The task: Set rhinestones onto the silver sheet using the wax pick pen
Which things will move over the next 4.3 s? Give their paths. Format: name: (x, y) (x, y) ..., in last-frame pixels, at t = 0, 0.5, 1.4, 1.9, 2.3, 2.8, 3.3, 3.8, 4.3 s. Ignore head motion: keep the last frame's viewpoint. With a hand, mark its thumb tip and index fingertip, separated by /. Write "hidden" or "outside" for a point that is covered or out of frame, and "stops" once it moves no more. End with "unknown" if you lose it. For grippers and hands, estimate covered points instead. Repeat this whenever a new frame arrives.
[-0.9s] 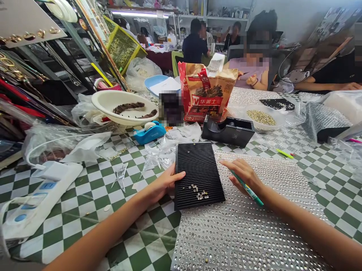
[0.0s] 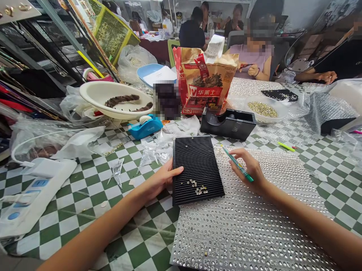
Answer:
green wax pick pen: (238, 164) (246, 155) (239, 156) (240, 156) (238, 156) (239, 156) (233, 166) (230, 176) (231, 187)
right hand: (232, 161)/(229, 156) (234, 156)/(231, 152) (232, 157)/(226, 152) (232, 157)/(226, 150) (231, 157)/(226, 150) (232, 157)/(226, 151) (226, 169)/(218, 161) (219, 179)/(213, 173) (219, 189)/(209, 187)

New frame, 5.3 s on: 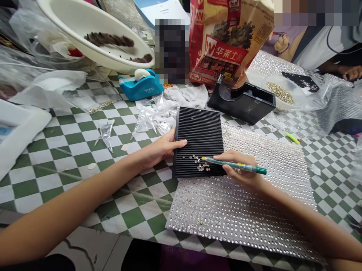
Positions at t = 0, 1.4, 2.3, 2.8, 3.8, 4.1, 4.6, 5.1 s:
black grooved rhinestone tray: (199, 142) (199, 141) (200, 142) (200, 142) (200, 143) (199, 143) (201, 143) (211, 144)
green wax pick pen: (234, 165) (257, 137) (253, 138) (235, 167) (263, 135) (258, 136) (260, 137) (257, 151)
left hand: (192, 147)/(194, 131) (193, 146)/(195, 129) (192, 147)/(194, 131) (191, 148)/(195, 132) (194, 142)/(194, 130) (193, 141)/(193, 130) (194, 142)/(192, 131) (199, 145)/(199, 132)
right hand: (221, 165)/(213, 161) (245, 134)/(241, 130) (242, 135)/(238, 132) (220, 166)/(211, 165) (250, 132)/(244, 132) (245, 134)/(240, 133) (247, 134)/(242, 132) (240, 143)/(231, 140)

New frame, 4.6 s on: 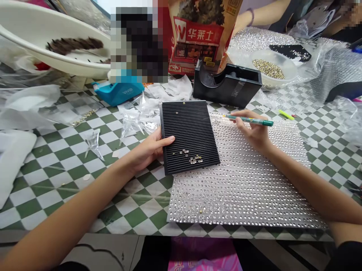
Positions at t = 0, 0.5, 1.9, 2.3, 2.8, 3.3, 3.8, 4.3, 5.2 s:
black grooved rhinestone tray: (189, 137) (197, 136) (230, 142) (231, 143) (230, 142) (230, 144) (228, 144) (227, 147) (210, 139)
green wax pick pen: (248, 120) (245, 135) (282, 142) (283, 142) (281, 141) (280, 143) (279, 143) (276, 144) (291, 132)
smartphone with sticker-covered case: (141, 45) (141, 45) (151, 57) (151, 56) (150, 55) (150, 63) (160, 91) (157, 82) (157, 82)
left hand: (180, 137)/(180, 126) (183, 139)/(185, 126) (161, 51)/(158, 44) (149, 48)/(161, 47) (147, 40)/(163, 44) (137, 49)/(150, 63) (168, 93)/(168, 85) (181, 104)/(189, 114) (196, 149)/(199, 139)
right hand: (235, 119)/(230, 118) (226, 130)/(219, 128) (255, 138)/(250, 136) (255, 138)/(248, 137) (254, 138)/(248, 136) (254, 140)/(249, 137) (253, 140)/(248, 136) (251, 140)/(246, 137) (272, 125)/(260, 122)

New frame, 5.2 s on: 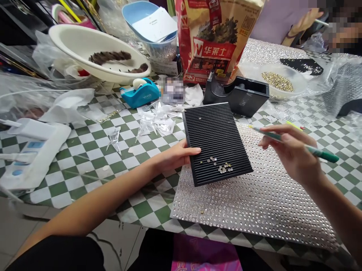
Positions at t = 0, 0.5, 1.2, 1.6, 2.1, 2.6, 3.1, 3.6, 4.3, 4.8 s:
black grooved rhinestone tray: (216, 143) (213, 144) (214, 144) (214, 144) (213, 143) (213, 143) (209, 136) stops
green wax pick pen: (294, 143) (255, 159) (262, 149) (250, 152) (258, 149) (252, 150) (279, 126) (256, 142) (254, 153) (253, 155)
left hand: (203, 152)/(206, 142) (203, 151)/(205, 143) (203, 150)/(207, 141) (204, 150)/(207, 141) (204, 149)/(206, 140) (204, 150)/(206, 140) (199, 142)/(201, 133) stops
right hand: (276, 135)/(265, 132) (238, 161)/(238, 161) (244, 149)/(244, 153) (233, 151)/(237, 156) (242, 147)/(244, 152) (237, 149)/(239, 154) (266, 121)/(268, 129) (242, 141)/(238, 138) (236, 152)/(234, 153) (235, 153)/(232, 154)

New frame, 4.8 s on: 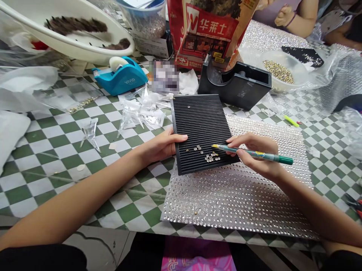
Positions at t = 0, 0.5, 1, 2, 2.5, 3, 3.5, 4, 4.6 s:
green wax pick pen: (252, 154) (252, 154) (263, 148) (261, 132) (254, 147) (252, 151) (253, 152) (261, 147) (270, 126)
right hand: (233, 151)/(230, 151) (234, 151)/(229, 151) (244, 142)/(240, 141) (246, 129)/(247, 124) (235, 148)/(234, 149) (231, 152)/(231, 152) (231, 153)/(231, 153) (240, 145)/(239, 146) (253, 121)/(253, 126)

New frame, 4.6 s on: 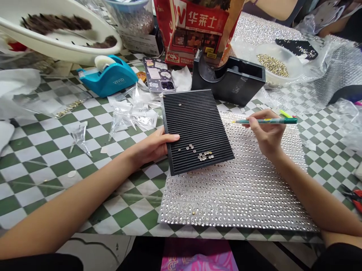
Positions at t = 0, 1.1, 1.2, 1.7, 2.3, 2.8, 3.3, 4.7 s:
green wax pick pen: (265, 121) (248, 151) (249, 150) (266, 123) (258, 122) (253, 152) (248, 152) (246, 151)
right hand: (248, 117)/(248, 122) (226, 153)/(221, 153) (228, 152)/(221, 152) (249, 118)/(244, 121) (243, 118)/(238, 121) (232, 150)/(225, 151) (227, 152)/(220, 153) (226, 153)/(219, 152)

